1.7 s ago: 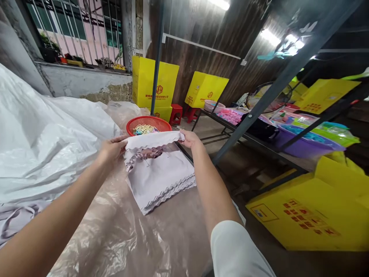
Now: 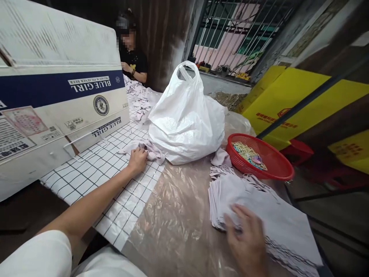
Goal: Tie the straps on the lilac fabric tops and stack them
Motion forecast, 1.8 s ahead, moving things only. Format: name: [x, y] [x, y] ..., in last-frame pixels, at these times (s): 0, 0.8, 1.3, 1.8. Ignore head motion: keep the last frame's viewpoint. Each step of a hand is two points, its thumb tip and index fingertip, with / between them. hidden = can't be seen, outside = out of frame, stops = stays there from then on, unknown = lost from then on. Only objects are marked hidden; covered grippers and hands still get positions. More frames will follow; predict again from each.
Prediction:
lilac fabric top: [137, 149] [153, 183] [143, 197] [143, 195]
left hand: [146, 157]/[150, 156] [122, 182]/[126, 183] [117, 198]/[120, 189] [123, 195]/[122, 190]
right hand: [226, 216]/[227, 200] [169, 218]/[169, 220] [157, 204]/[161, 202] [147, 194]/[145, 184]

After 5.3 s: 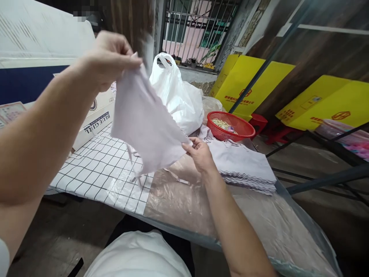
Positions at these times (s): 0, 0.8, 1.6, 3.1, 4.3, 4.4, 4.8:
lilac fabric top: [145, 123] [140, 171] [140, 171] [135, 185] stops
left hand: [143, 63]/[127, 60] [117, 183]/[110, 188] [116, 175]/[108, 175] [170, 191]/[174, 179] [176, 195]/[173, 188] [176, 193]/[172, 183] [174, 188]/[169, 179]
right hand: [180, 143]/[184, 140] [194, 196]/[190, 194] [172, 172]/[177, 174] [173, 140]/[174, 145] [167, 191]/[169, 197] [168, 189]/[168, 193] [169, 183]/[170, 189]

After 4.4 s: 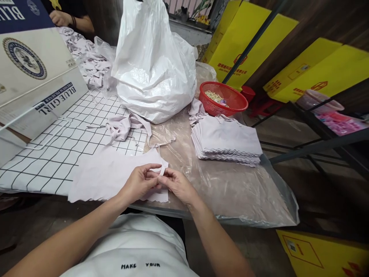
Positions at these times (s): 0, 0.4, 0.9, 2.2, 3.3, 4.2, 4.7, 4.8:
left hand: [166, 180]/[163, 168] [165, 174]/[159, 164] [151, 159]/[151, 151] [144, 165]/[144, 167] [145, 165]/[143, 167] [144, 165]/[146, 166] stops
right hand: [157, 177]/[159, 179] [158, 169]/[161, 174] [154, 152]/[156, 154] [144, 160]/[147, 165] [145, 161]/[145, 165] stops

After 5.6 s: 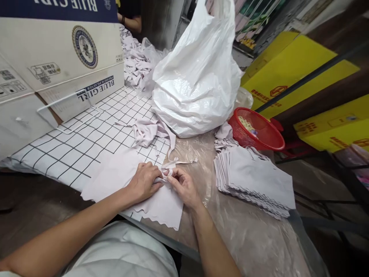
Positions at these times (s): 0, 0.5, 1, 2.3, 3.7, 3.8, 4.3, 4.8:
left hand: [160, 182]/[161, 181] [162, 182]/[162, 177] [169, 191]/[174, 178] [134, 143]/[135, 143] [132, 141]/[134, 140] [133, 141]/[134, 140] [134, 138]/[132, 138] [136, 139]/[133, 140]
right hand: [167, 176]/[167, 177] [187, 145]/[190, 141] [181, 144]/[182, 145] [139, 155]/[141, 155] [129, 144]/[134, 147] [128, 146]/[133, 148] [125, 173]/[128, 179] [141, 180]/[139, 182]

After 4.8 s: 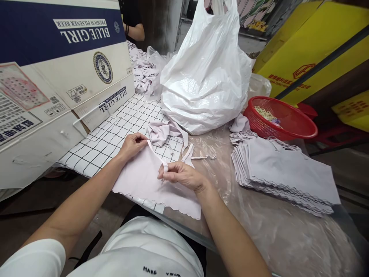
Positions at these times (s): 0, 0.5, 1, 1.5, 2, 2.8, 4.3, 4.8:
lilac fabric top: [156, 181] [160, 184] [162, 184] [162, 183] [160, 186] [159, 186] [224, 192] [256, 196]
left hand: [151, 141]/[148, 142] [151, 159]/[150, 159] [154, 153]/[151, 156] [147, 165]/[144, 164] [148, 164]/[145, 167] [148, 163]/[146, 166] unknown
right hand: [160, 175]/[158, 178] [157, 151]/[158, 152] [154, 141]/[156, 145] [150, 156]/[151, 160] [147, 159]/[149, 163] [150, 161]/[156, 163] outside outside

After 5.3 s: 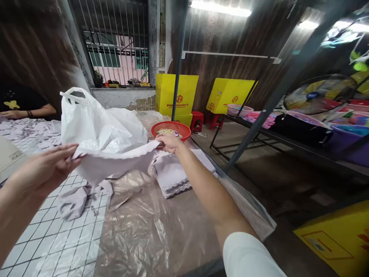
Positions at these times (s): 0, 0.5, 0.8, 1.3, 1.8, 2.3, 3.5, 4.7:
lilac fabric top: [118, 162] [175, 144] [177, 138] [186, 158] [183, 166] [183, 163] stops
lilac fabric top: [78, 200] [78, 200] [78, 200] [78, 200] [78, 200] [78, 200] [89, 204] [98, 211]
left hand: [73, 149]/[76, 146] [156, 143]/[155, 141] [159, 134]/[158, 132] [171, 161]/[166, 160] [173, 178]/[166, 179] [177, 166]/[176, 155] [80, 215]/[79, 222] [75, 179]/[67, 187]
right hand: [153, 140]/[156, 137] [192, 135]/[195, 132] [198, 131]/[201, 128] [212, 151]/[216, 148] [211, 165]/[213, 165] [186, 153]/[186, 147] [130, 215]/[128, 218] unknown

